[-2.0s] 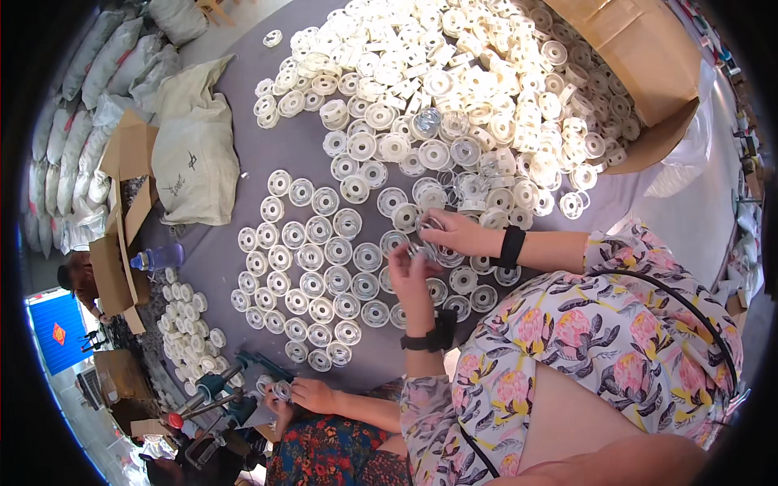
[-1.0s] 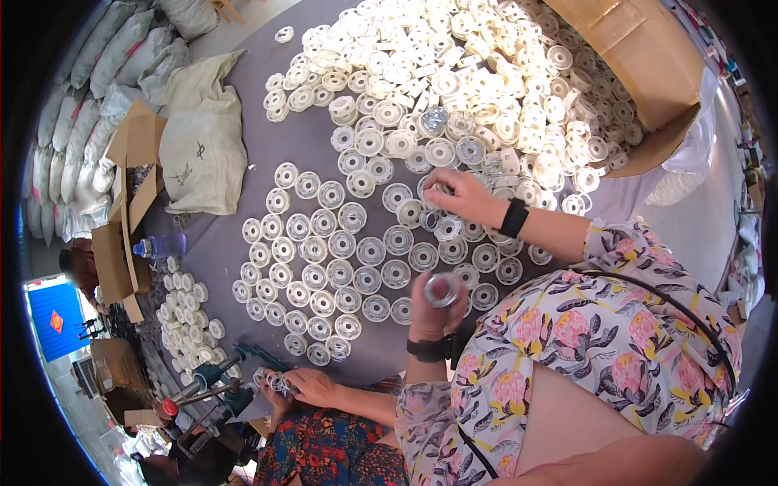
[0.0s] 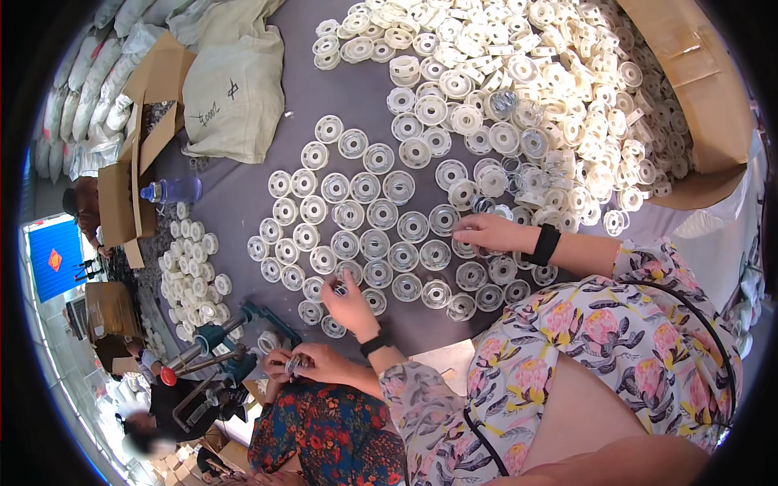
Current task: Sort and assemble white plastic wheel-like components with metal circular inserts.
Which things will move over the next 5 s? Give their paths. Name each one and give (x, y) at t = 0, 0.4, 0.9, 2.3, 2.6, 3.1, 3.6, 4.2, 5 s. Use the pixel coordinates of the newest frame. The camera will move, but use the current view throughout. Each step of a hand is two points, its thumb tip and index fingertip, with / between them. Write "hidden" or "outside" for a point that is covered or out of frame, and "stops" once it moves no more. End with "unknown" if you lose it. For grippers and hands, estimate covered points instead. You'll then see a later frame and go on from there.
bunch of thin metal rings: (472, 244) (471, 245) (482, 234) (479, 212) (445, 221) (486, 195) (539, 142) (519, 145) (503, 171)
metal ring insert: hidden (453, 245) (450, 269) (347, 234) hidden hidden hidden hidden hidden
metal ring insert: hidden hidden hidden hidden (435, 227) (286, 249) hidden hidden hidden
metal ring insert: hidden hidden hidden hidden hidden hidden hidden (510, 173) (296, 191)
left hand: (348, 273)/(339, 279) (458, 252)/(444, 235) (434, 266)/(448, 261) (371, 229)/(348, 216) (432, 237)/(418, 215) (299, 235)/(284, 233) (533, 158)/(525, 134) (521, 173)/(512, 152) (317, 185)/(295, 177)
right hand: (452, 239)/(451, 235) (457, 227)/(455, 241) (483, 225)/(470, 207) (468, 181)/(455, 198) (453, 198)/(442, 211) (487, 178)/(478, 185) (546, 151)/(541, 138) (517, 153)/(513, 139) (496, 174)/(497, 163)

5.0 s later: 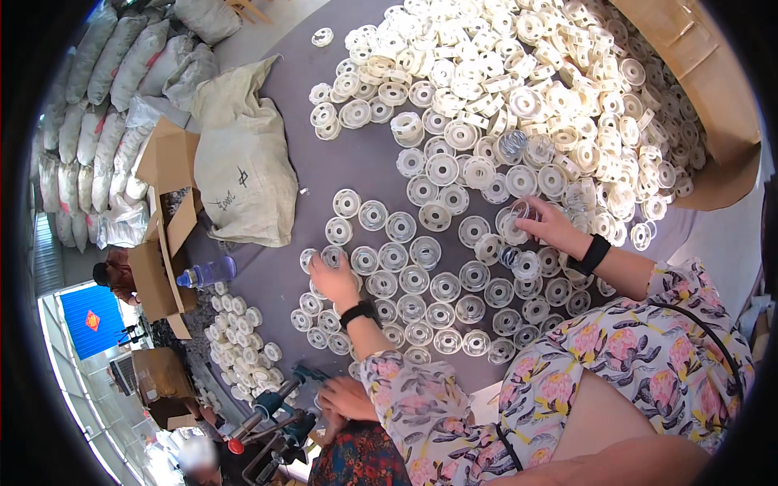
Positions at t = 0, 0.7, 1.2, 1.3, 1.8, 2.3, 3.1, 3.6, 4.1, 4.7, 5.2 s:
stack of shiny metal rings: (512, 145) (512, 145) (513, 142) (513, 149) (544, 198) (534, 235) (530, 263) (525, 260) (535, 283) (519, 269) (503, 247)
bunch of thin metal rings: (525, 215) (508, 248) hidden hidden hidden hidden hidden hidden hidden hidden hidden
metal ring insert: (331, 258) (347, 280) hidden hidden hidden hidden hidden hidden hidden hidden hidden
left hand: (350, 249)/(327, 244) (350, 284)/(342, 280) (493, 225)/(491, 217) (507, 218)/(504, 207) (553, 206)/(536, 176) (536, 246)/(530, 233) (543, 272)/(519, 264) (517, 273)/(527, 276) (504, 275)/(538, 297) (503, 275)/(500, 266) (473, 247)/(497, 273)
right hand: (519, 222)/(518, 205) (502, 235)/(494, 240) (524, 150)/(518, 132) (523, 151)/(516, 135) (545, 172)/(538, 154) (534, 206)/(533, 206) (520, 238)/(523, 242) (532, 221)/(529, 230) (529, 262)/(523, 244) (519, 266)/(507, 265) (509, 263)/(494, 234)

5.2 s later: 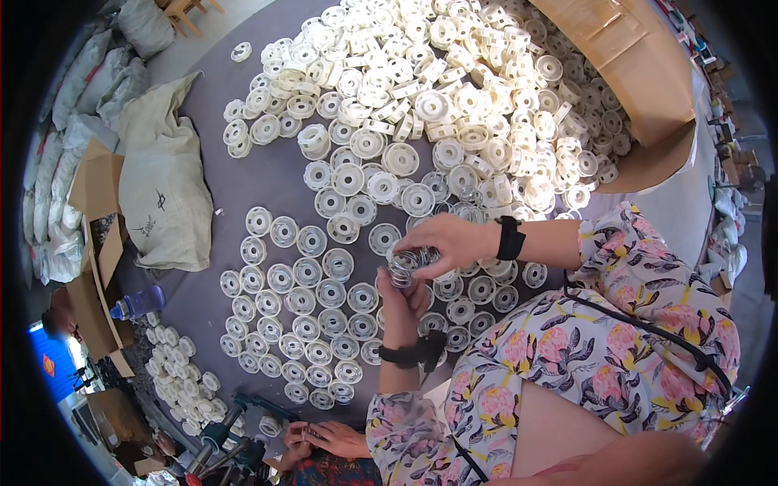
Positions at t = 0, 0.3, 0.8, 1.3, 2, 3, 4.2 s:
stack of shiny metal rings: (411, 260) (408, 247) (422, 244) (415, 256) (426, 219) (436, 242) (449, 275)
metal ring insert: (400, 275) (379, 255) (352, 247) (361, 225) (361, 225) hidden hidden
left hand: (379, 264)/(407, 287) (378, 247)/(388, 261) (370, 253)/(357, 247) (396, 268)/(384, 254) (332, 176)/(334, 168) (395, 271)/(384, 263) (322, 301)/(297, 292)
right hand: (416, 277)/(398, 248) (414, 256)/(397, 233) (419, 230)/(414, 225) (423, 254)/(412, 240) (429, 227)/(421, 201) (428, 247)/(425, 235) (425, 252)/(421, 268)

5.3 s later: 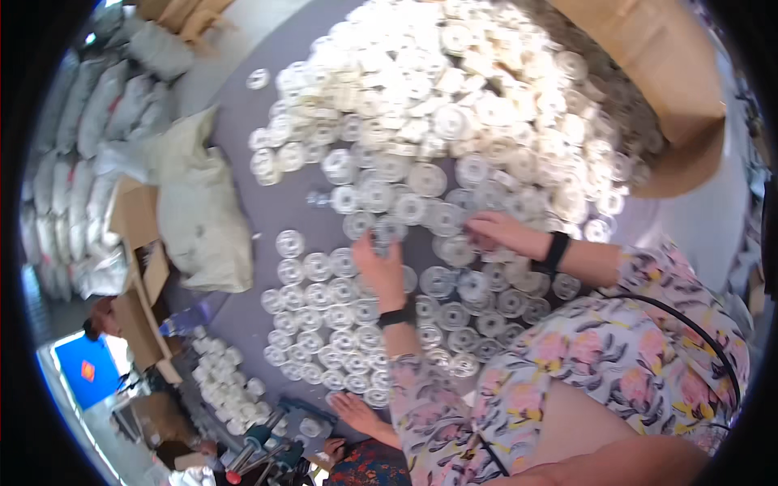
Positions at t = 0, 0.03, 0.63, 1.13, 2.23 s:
white plastic wheel: (389, 230) (393, 228) (354, 249) hidden hidden
left hand: (398, 231)/(375, 220) (399, 233)/(377, 223) (368, 242)/(345, 232) (403, 237)/(378, 211) (317, 248)/(295, 247)
right hand: (470, 218)/(464, 224) (475, 219)/(470, 223) (405, 234)/(392, 215) (388, 211)/(396, 215) (524, 228)/(512, 208)

